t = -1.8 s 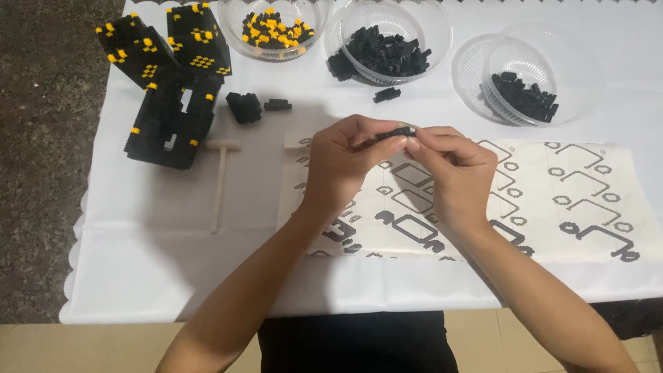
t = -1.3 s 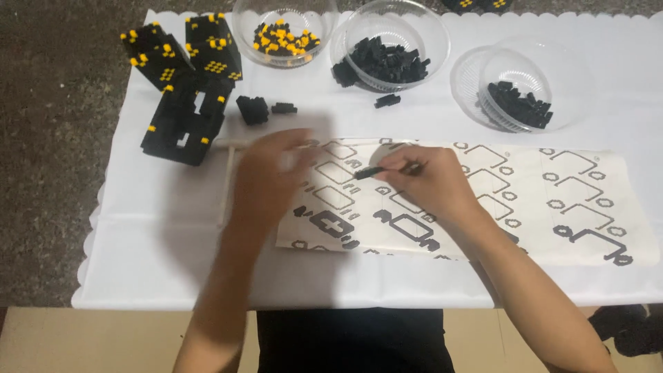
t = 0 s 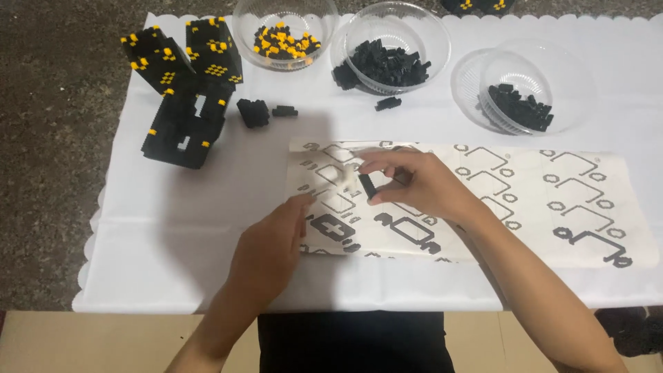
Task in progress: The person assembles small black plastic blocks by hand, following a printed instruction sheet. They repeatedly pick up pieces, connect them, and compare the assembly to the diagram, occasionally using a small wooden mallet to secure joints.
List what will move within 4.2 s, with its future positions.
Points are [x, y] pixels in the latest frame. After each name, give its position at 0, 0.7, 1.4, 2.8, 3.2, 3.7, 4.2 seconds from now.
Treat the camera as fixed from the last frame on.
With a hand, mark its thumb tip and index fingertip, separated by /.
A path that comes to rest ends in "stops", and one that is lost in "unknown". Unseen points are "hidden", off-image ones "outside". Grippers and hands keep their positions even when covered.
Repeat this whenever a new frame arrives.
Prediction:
small wooden mallet: [337, 186] [360, 182] [354, 173] [353, 173] [366, 181] [356, 189] [354, 188]
left hand: [298, 217]/[308, 200] [323, 228]/[337, 195] [320, 217]/[330, 184] [316, 218]/[330, 182] [323, 225]/[340, 192] [317, 229]/[334, 201] [314, 230]/[335, 197]

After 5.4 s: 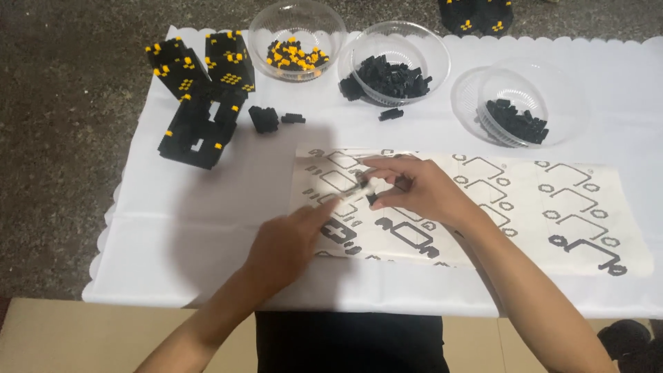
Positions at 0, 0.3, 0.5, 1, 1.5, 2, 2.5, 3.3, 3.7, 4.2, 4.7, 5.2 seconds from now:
small wooden mallet: [356, 193] [277, 160] [269, 161] hidden hidden hidden hidden hidden hidden hidden hidden hidden
small black block assembly: [369, 193] [374, 184] [377, 177] [380, 159] stops
printed instruction sheet: [466, 210] [466, 210] [466, 210] [457, 208] [451, 208] stops
left hand: [317, 224]/[336, 199] [252, 194]/[257, 169] [263, 184]/[260, 161] [310, 162]/[316, 138] [309, 161]/[314, 137] [308, 163]/[312, 136] [306, 164]/[313, 136] [307, 168]/[317, 144] stops
right hand: [374, 210]/[364, 167] [374, 203]/[364, 159] [375, 195]/[366, 155] [379, 175]/[371, 142] [382, 170]/[374, 146] [389, 171]/[379, 148] [387, 170]/[375, 145] stops

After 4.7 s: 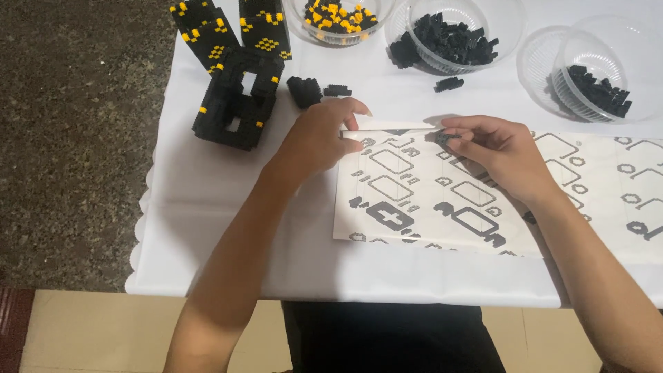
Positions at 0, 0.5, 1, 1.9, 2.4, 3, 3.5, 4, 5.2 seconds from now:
small black block assembly: [445, 138] [446, 137] [446, 138] [446, 138] hidden hidden [435, 132] [429, 133] [429, 124]
left hand: [357, 147]/[367, 119] [357, 147]/[367, 119] [355, 147]/[367, 119] [357, 146]/[367, 119] [357, 142]/[365, 110] [355, 146]/[364, 113] [428, 139]/[432, 123] [416, 128]/[420, 120] [417, 120]/[421, 109]

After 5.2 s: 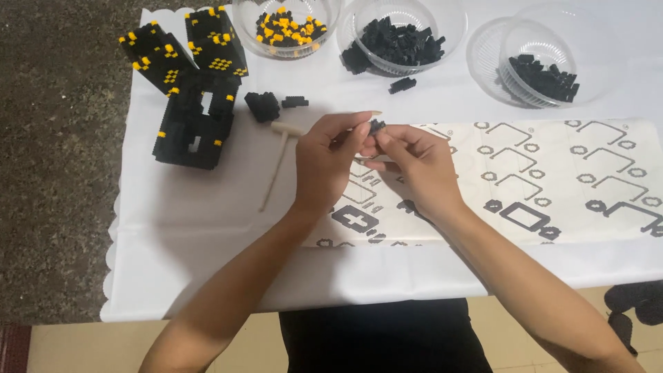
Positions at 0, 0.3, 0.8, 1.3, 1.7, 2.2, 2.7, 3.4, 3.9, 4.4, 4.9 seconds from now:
small wooden mallet: [282, 150] [282, 150] [282, 150] [319, 157] [349, 163] [388, 171] [434, 143] [423, 180] [421, 149] [417, 136] [365, 164]
small black block assembly: [376, 127] [376, 128] [374, 130] [313, 82] [299, 82] [352, 115] [376, 148] [375, 134] [366, 120] [371, 120] [384, 135]
left hand: [362, 125]/[366, 113] [362, 126]/[366, 113] [364, 130]/[370, 118] [302, 88]/[307, 62] [284, 82]/[287, 63] [338, 117]/[340, 105] [367, 142]/[367, 138] [361, 134]/[364, 126] [352, 121]/[344, 119] [355, 122]/[327, 130] [374, 139]/[376, 130]
right hand: [379, 135]/[368, 137] [378, 136]/[368, 138] [376, 138]/[368, 137] [334, 161]/[326, 160] [271, 175]/[271, 156] [401, 202]/[392, 179] [438, 174]/[432, 158] [433, 184]/[435, 178] [432, 172]/[433, 163] [428, 159]/[428, 157] [381, 142]/[373, 160]

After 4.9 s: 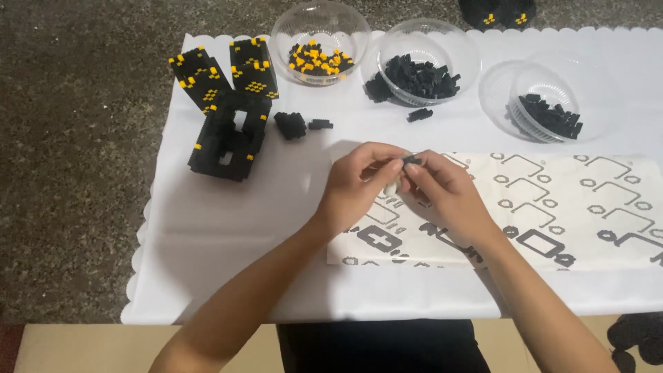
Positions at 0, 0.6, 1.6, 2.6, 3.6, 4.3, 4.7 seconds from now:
small black block assembly: [410, 161] [408, 169] [409, 167] [423, 179] [412, 172] [411, 177] [407, 178]
left hand: [401, 164]/[402, 156] [400, 168]/[399, 164] [405, 158]/[405, 154] [423, 186]/[410, 214] [413, 182]/[395, 204] [411, 191]/[392, 209] [408, 190]/[390, 208]
right hand: [408, 167]/[398, 183] [416, 171]/[404, 190] [427, 162]/[413, 189] [433, 168]/[421, 190] [420, 179]/[415, 169] [417, 183]/[413, 176] [415, 184]/[409, 177]

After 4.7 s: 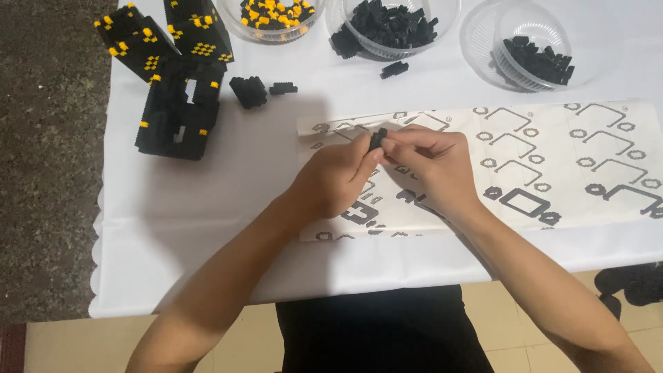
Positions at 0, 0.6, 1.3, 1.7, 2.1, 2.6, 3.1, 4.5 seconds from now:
small black block assembly: [377, 140] [381, 140] [378, 120] [378, 135] [370, 138] [375, 141] [340, 107] [381, 125]
left hand: [379, 153]/[361, 174] [382, 155]/[367, 176] [379, 124]/[385, 115] [372, 122]/[382, 113] [363, 125]/[375, 126] [366, 133]/[378, 134] [326, 85]/[347, 90] [371, 129]/[384, 113]
right hand: [385, 145]/[379, 138] [389, 148]/[378, 145] [393, 132]/[387, 119] [381, 144]/[376, 138] [377, 145]/[372, 143] [376, 145]/[373, 148] [397, 124]/[389, 121] [393, 140]/[390, 128]

